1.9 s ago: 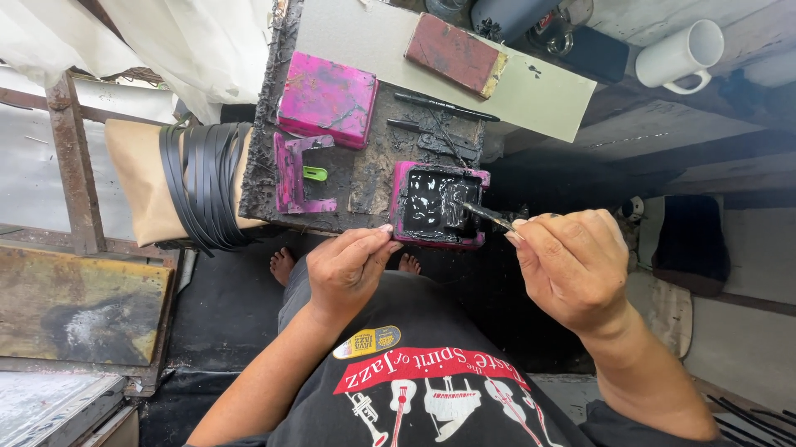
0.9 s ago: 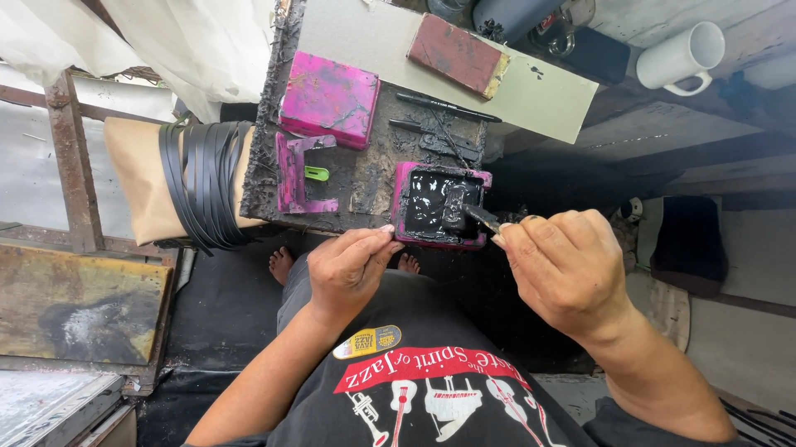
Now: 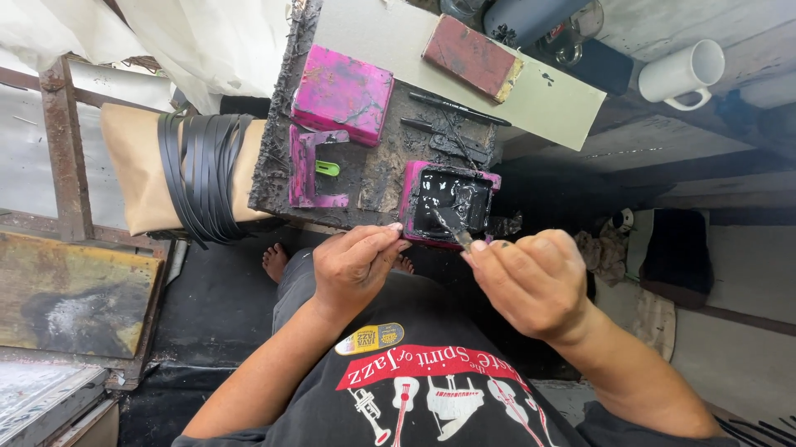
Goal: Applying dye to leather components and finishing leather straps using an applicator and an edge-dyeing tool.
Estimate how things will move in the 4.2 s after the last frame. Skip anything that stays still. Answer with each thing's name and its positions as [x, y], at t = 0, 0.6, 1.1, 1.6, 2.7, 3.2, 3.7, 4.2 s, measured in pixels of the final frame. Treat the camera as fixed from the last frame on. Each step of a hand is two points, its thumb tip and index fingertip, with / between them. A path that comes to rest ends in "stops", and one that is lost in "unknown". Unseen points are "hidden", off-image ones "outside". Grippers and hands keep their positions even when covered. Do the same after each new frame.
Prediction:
flat dye-coated spatula: [455, 228] [456, 251] [499, 212] [493, 199] [487, 201] [432, 213] [434, 194] [445, 206]
left hand: [403, 240]/[401, 233] [406, 240]/[404, 233] [404, 240]/[404, 234] [398, 235]/[398, 229] [390, 232]/[386, 223] [388, 236]/[386, 230] [376, 240]/[381, 230] [376, 240]/[380, 228]
right hand: [474, 252]/[471, 250] [465, 292]/[467, 288] [536, 218]/[531, 215] [537, 190]/[525, 194] [527, 194]/[516, 199] [442, 210]/[449, 212] [449, 190]/[454, 191] [469, 217]/[474, 213]

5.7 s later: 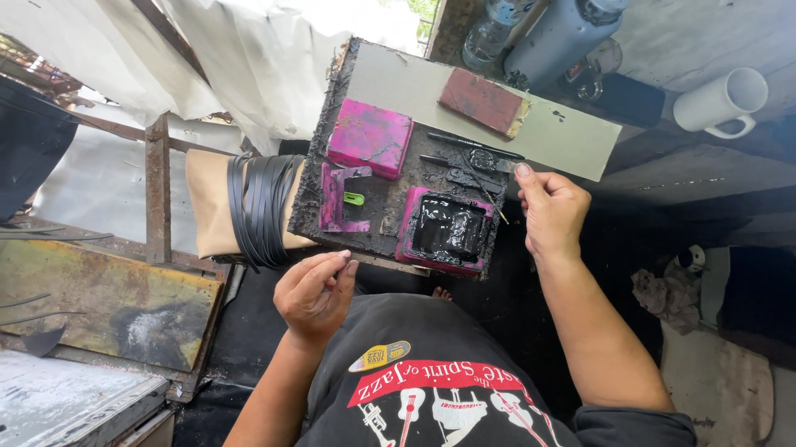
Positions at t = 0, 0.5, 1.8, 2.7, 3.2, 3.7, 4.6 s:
pink notched dye tray cover: [336, 199] [336, 199] [448, 233] [442, 229] [440, 227] stops
left hand: [354, 260]/[347, 257] [340, 245]/[306, 158] [455, 283]/[464, 201] [428, 274]/[429, 189] [420, 259]/[417, 209] [412, 250]/[409, 210] [414, 246]/[416, 221]
right hand: [521, 166]/[518, 177] [556, 182]/[551, 192] [465, 274]/[485, 201] [471, 277]/[492, 192] [478, 272]/[490, 200] stops

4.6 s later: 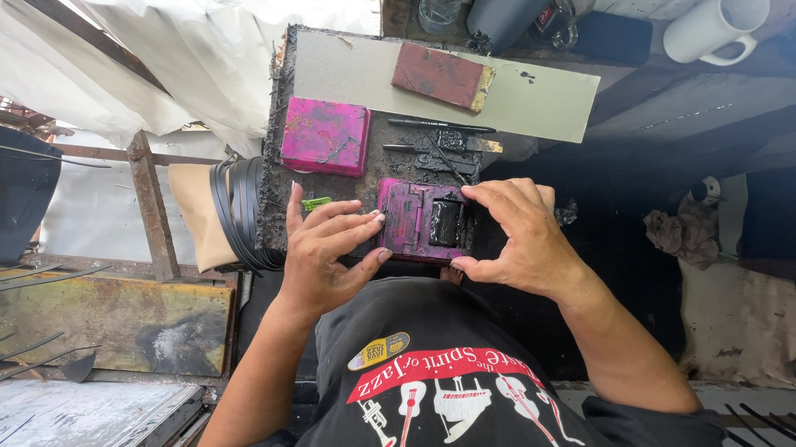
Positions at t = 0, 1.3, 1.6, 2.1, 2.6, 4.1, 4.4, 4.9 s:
thin dye-stained stick: [448, 161] [448, 161] [458, 174] [483, 220] [472, 229] hidden hidden [498, 205]
right hand: [456, 263]/[464, 190] [483, 218]/[490, 176] [482, 197]/[476, 186] [517, 223]/[505, 222] [510, 232]/[496, 236] [459, 260]/[461, 191] [459, 260]/[462, 192] [520, 223]/[518, 216]

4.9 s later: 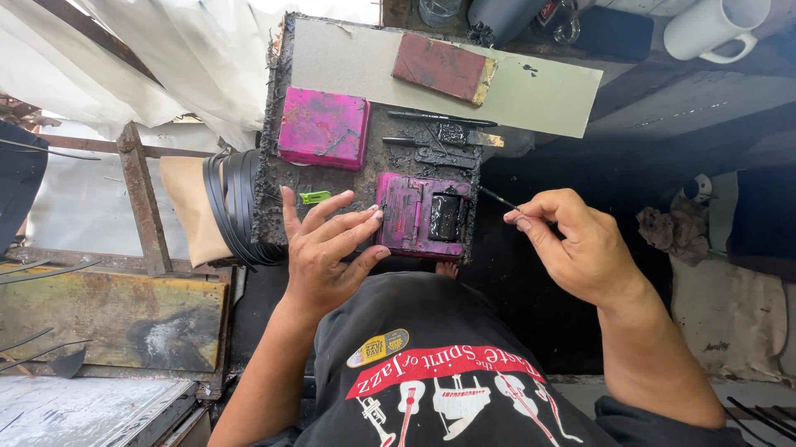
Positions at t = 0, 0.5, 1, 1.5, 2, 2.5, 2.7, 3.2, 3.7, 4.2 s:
thin dye-stained stick: [500, 200] [474, 227] stops
right hand: [521, 218]/[520, 211] [512, 229]/[499, 234] stops

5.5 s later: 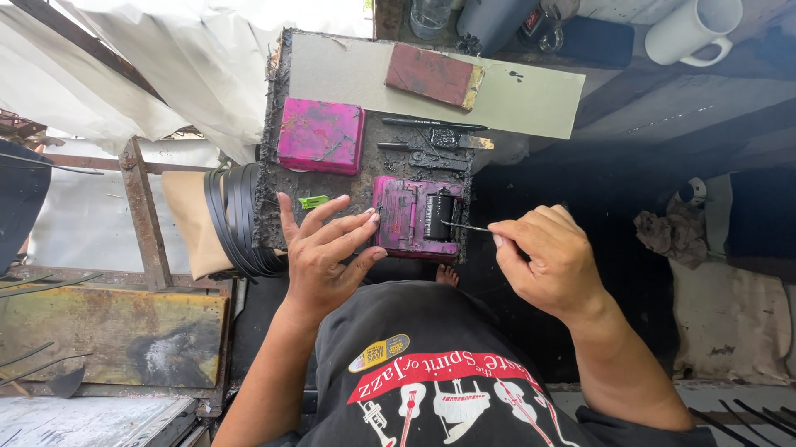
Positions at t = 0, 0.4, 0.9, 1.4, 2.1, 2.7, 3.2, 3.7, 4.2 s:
thin dye-stained stick: [466, 226] [454, 171] [453, 178] stops
left hand: [385, 247]/[380, 222] [384, 247]/[379, 222] [383, 247]/[377, 222] [383, 248]/[376, 223] [382, 246]/[378, 223] [383, 247]/[376, 225] [257, 271]/[245, 271] [342, 319]/[339, 323] [281, 280]/[288, 284]
right hand: [500, 229]/[490, 234] [480, 177]/[474, 173] [459, 254]/[461, 181] [452, 252]/[453, 185] [449, 250]/[449, 184] [451, 252]/[451, 181] [551, 209]/[558, 194] [473, 301]/[472, 297] [454, 306]/[455, 301]

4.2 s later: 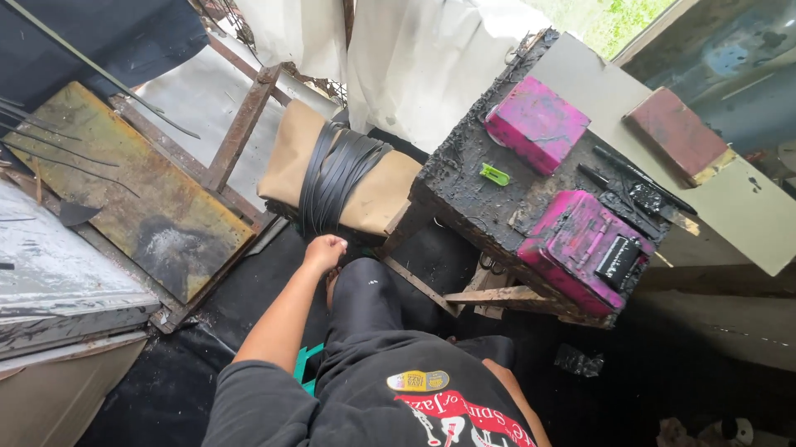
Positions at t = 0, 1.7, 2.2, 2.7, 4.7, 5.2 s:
black leather strap: hidden hidden [331, 204] [355, 225] [388, 312] [515, 373]
left hand: [344, 242]/[347, 250] [335, 211]/[322, 206] [336, 204]/[323, 199] [346, 202]/[350, 199] [302, 230]/[263, 231] [491, 370]/[509, 361]

